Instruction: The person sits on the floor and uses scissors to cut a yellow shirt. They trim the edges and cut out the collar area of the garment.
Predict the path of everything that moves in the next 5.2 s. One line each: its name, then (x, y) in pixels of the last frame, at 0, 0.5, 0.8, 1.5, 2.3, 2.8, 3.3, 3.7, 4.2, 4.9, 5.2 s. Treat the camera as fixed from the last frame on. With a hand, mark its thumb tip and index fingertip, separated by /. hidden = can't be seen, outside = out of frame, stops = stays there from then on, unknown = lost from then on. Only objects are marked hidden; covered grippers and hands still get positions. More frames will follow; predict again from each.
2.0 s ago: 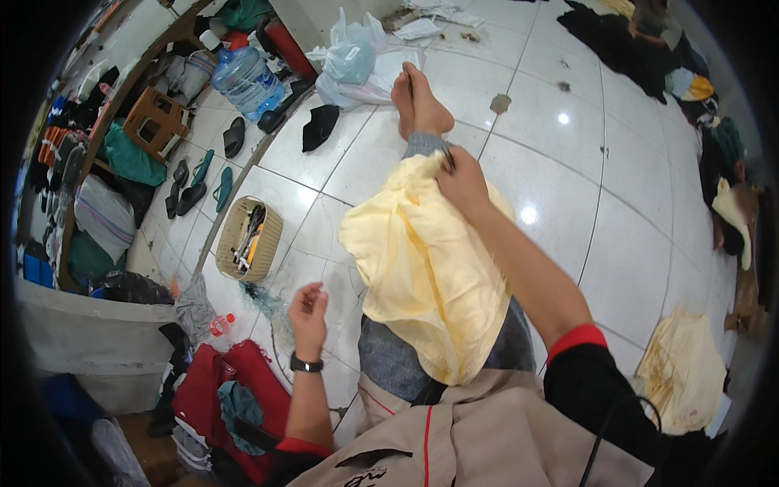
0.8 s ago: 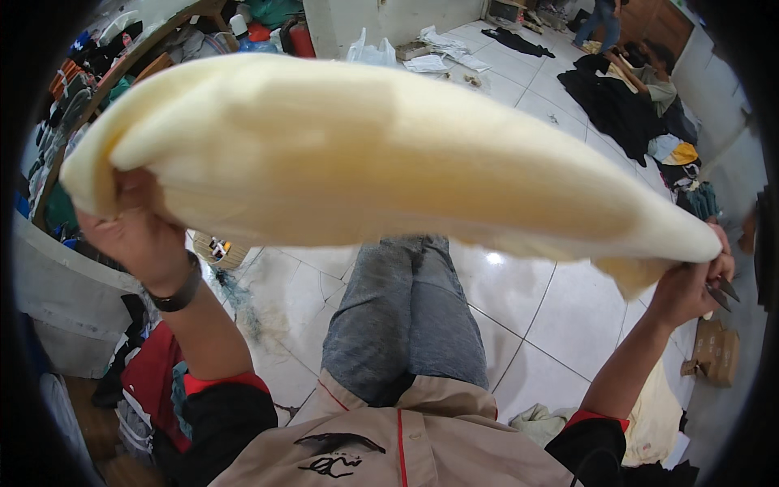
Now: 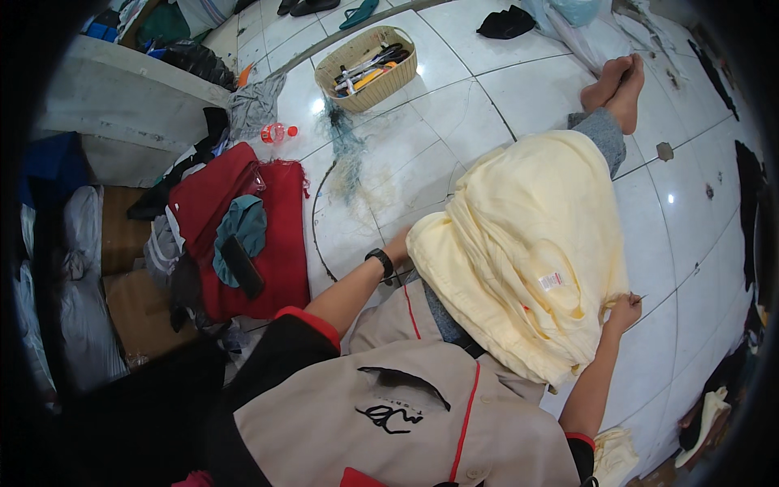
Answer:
pale yellow shirt: (529, 250) (525, 247) (540, 239) (552, 259) (552, 259) (552, 255) (543, 251) (550, 235) (546, 231) (546, 244) (549, 251)
small red-handled scissors: (635, 300) (613, 321) (584, 345) (580, 325) (584, 327) (543, 318) (577, 324) (531, 273) (490, 241) (566, 289) (590, 346)
left hand: (420, 222)/(420, 209) (403, 184)/(439, 211) (436, 159)/(434, 127) (505, 247)/(522, 232) (533, 312)/(539, 304) (534, 304)/(534, 300) (369, 203)/(367, 200) (480, 234)/(488, 227) (474, 227)/(478, 220) (512, 288)/(531, 278) (505, 297)/(519, 296)
right hand: (625, 293)/(622, 293) (631, 307)/(622, 312) (577, 325)/(577, 334) (573, 320)/(578, 314) (569, 329)/(590, 313) (542, 345)/(553, 322) (559, 327)/(580, 307) (516, 280)/(531, 257) (503, 268)/(502, 241) (557, 300)/(572, 308) (585, 321)/(590, 343)

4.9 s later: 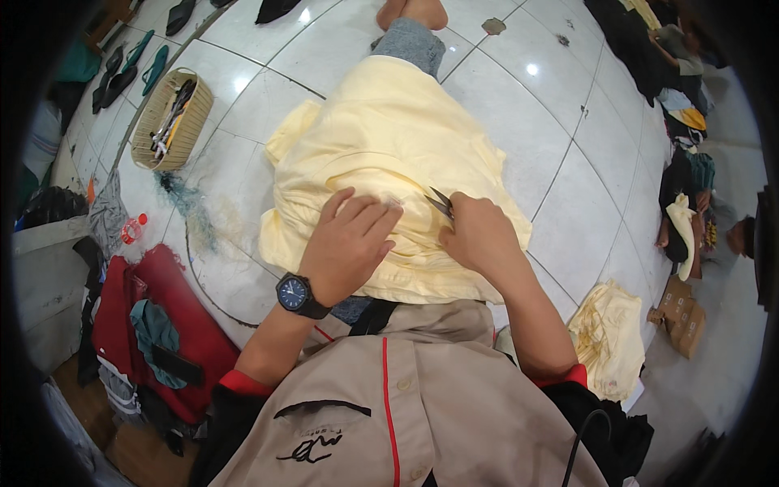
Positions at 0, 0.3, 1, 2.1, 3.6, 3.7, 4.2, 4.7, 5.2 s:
small red-handled scissors: (443, 205) (502, 243) (492, 244) (490, 244) (400, 254) (398, 252) (461, 243) (427, 235) (429, 244)
left hand: (380, 238)/(391, 219) (380, 250)/(391, 242) (407, 233)/(406, 231) (435, 257)/(437, 238) (385, 257)/(382, 253) (385, 256)/(382, 252) (204, 268)/(197, 259) (338, 195)/(315, 195) (388, 242)/(390, 234)
right hand: (441, 220)/(462, 219) (481, 223)/(501, 240) (476, 227)/(491, 238) (484, 238)/(491, 238) (421, 285)/(414, 250) (421, 286)/(413, 251) (440, 248)/(449, 217) (413, 238)/(417, 225) (415, 253)/(415, 234)

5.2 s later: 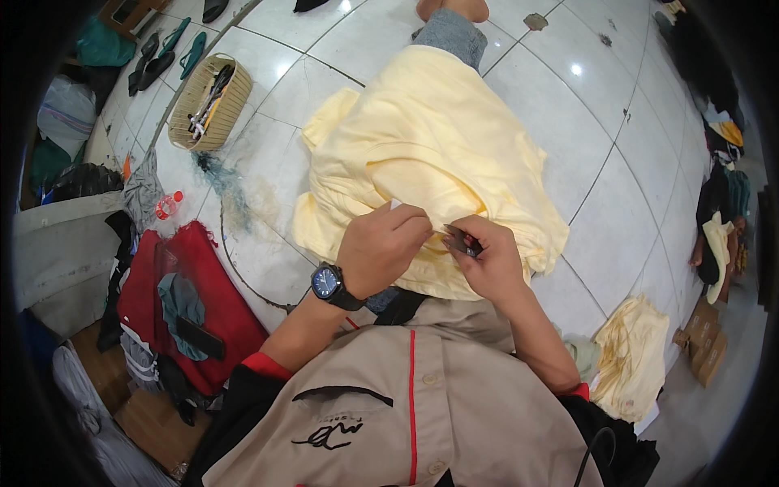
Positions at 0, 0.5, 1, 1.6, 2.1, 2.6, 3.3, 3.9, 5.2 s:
pale yellow shirt: (432, 164) (427, 175) (428, 174) (430, 176) (433, 174) (434, 176) (431, 176) (429, 163) (412, 164)
small red-handled scissors: (463, 240) (435, 247) (424, 242) (462, 246) (436, 243) (424, 237) (425, 276) (418, 241) (367, 217)
left hand: (421, 234)/(424, 226) (406, 241)/(409, 234) (406, 242)/(408, 236) (396, 250)/(399, 243) (406, 234)/(410, 227) (404, 234)/(409, 228) (280, 208)/(272, 205) (323, 176)/(335, 167) (353, 220)/(346, 218)
right hand: (448, 247)/(449, 228) (451, 267)/(446, 235) (441, 264)/(436, 236) (454, 260)/(461, 228) (451, 267)/(449, 234) (442, 265)/(438, 233) (432, 265)/(415, 248) (421, 243)/(406, 219) (389, 238)/(375, 206)

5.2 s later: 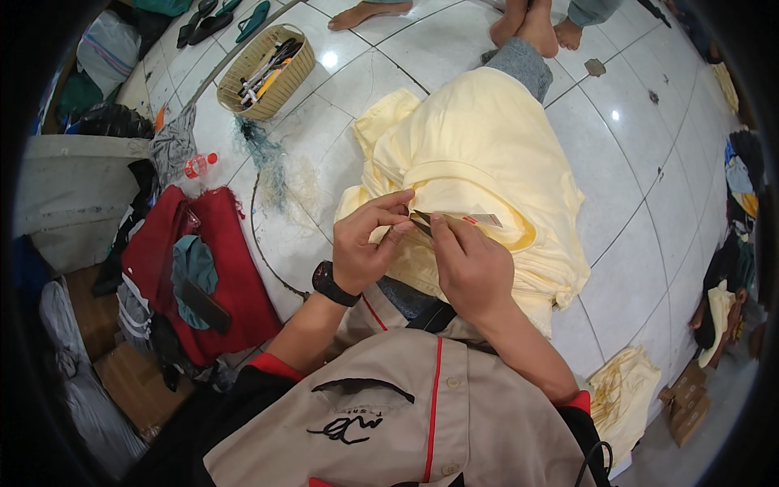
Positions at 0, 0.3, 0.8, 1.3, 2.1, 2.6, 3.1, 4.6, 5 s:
pale yellow shirt: (477, 183) (479, 184) (474, 181) (476, 176) (471, 192) (483, 198) (498, 201) (500, 198) (497, 194)
small red-handled scissors: (424, 223) (416, 215) (441, 208) (462, 201) (529, 227) (589, 244) (599, 239) (528, 259) (519, 250)
left hand: (408, 223)/(402, 220) (409, 222)/(404, 219) (294, 224)/(286, 216) (418, 213)/(415, 201) (307, 196)/(304, 188) (381, 146)/(381, 148) (403, 153)/(418, 121) (489, 231)/(484, 226) (488, 223)/(479, 221)
right hand: (440, 248)/(435, 214) (437, 246)/(430, 211) (431, 213)/(437, 192) (438, 209)/(436, 208) (513, 230)/(529, 199) (576, 242)/(579, 240) (581, 228)/(582, 220) (528, 267)/(534, 252) (516, 264)/(528, 252)

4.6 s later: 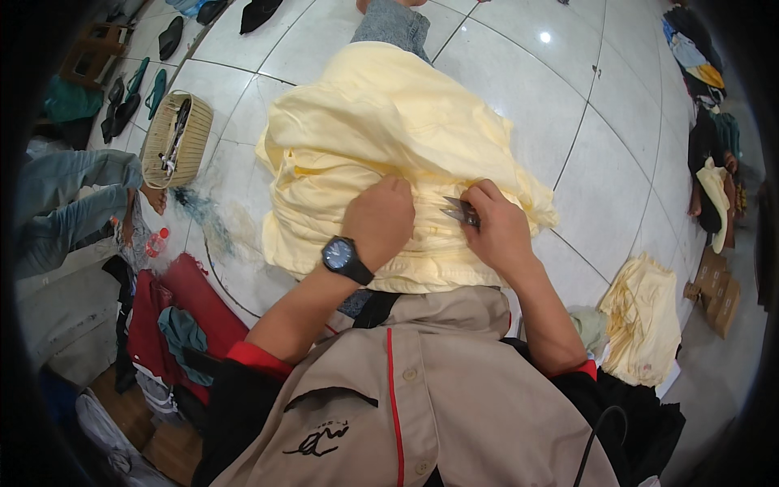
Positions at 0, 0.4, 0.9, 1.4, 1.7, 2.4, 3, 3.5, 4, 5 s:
small red-handled scissors: (463, 212) (439, 209) (414, 201) (428, 209) (449, 237) (456, 245) (453, 227) (467, 236) (454, 222) (446, 233)
left hand: (407, 200)/(401, 198) (398, 194)/(392, 195) (397, 196)/(391, 197) (374, 196)/(371, 196) (234, 246)/(230, 241) (410, 238)/(410, 229) (400, 229)/(400, 218) (399, 230)/(408, 213) (398, 211)/(398, 205) (402, 220)/(402, 220)
right hand: (467, 220)/(466, 203) (441, 224)/(449, 207) (430, 225)/(431, 217) (430, 219)/(434, 195) (447, 244)/(450, 230) (453, 254)/(448, 238) (442, 242)/(453, 212) (450, 245)/(454, 228) (442, 238)/(451, 209) (435, 249)/(440, 226)

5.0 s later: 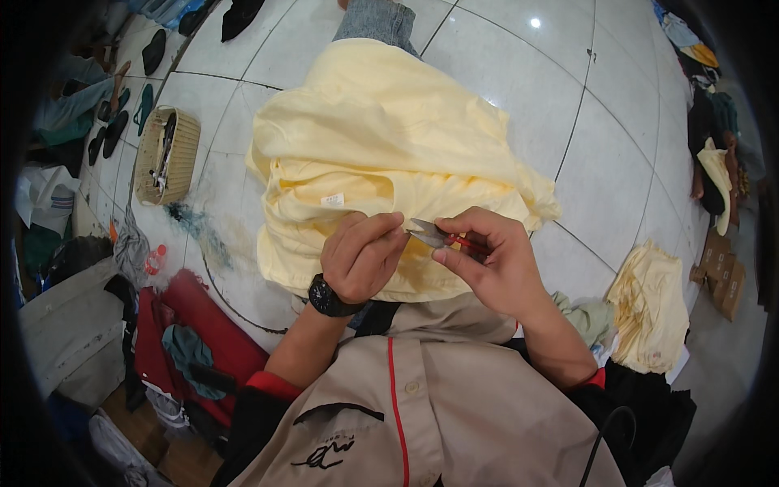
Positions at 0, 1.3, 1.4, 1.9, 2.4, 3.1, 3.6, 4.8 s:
pale yellow shirt: (389, 168) (384, 173) (385, 171) (375, 177) (361, 182) (365, 159) (358, 169) (343, 185)
small red-handled scissors: (446, 239) (452, 232) (451, 231) (473, 220) (503, 193) (331, 196) (347, 191) (412, 189)
left hand: (398, 228)/(397, 229) (404, 234)/(400, 234) (404, 233)/(402, 234) (340, 234)/(332, 223) (292, 201)/(292, 193) (290, 193)/(294, 192) (294, 187)/(296, 191) (318, 212)/(314, 200)
right hand: (435, 257)/(438, 232) (448, 248)/(440, 231) (449, 247)/(440, 231) (460, 227)/(463, 216) (488, 212)/(489, 186) (329, 212)/(331, 189) (339, 207)/(343, 187) (403, 208)/(402, 177)

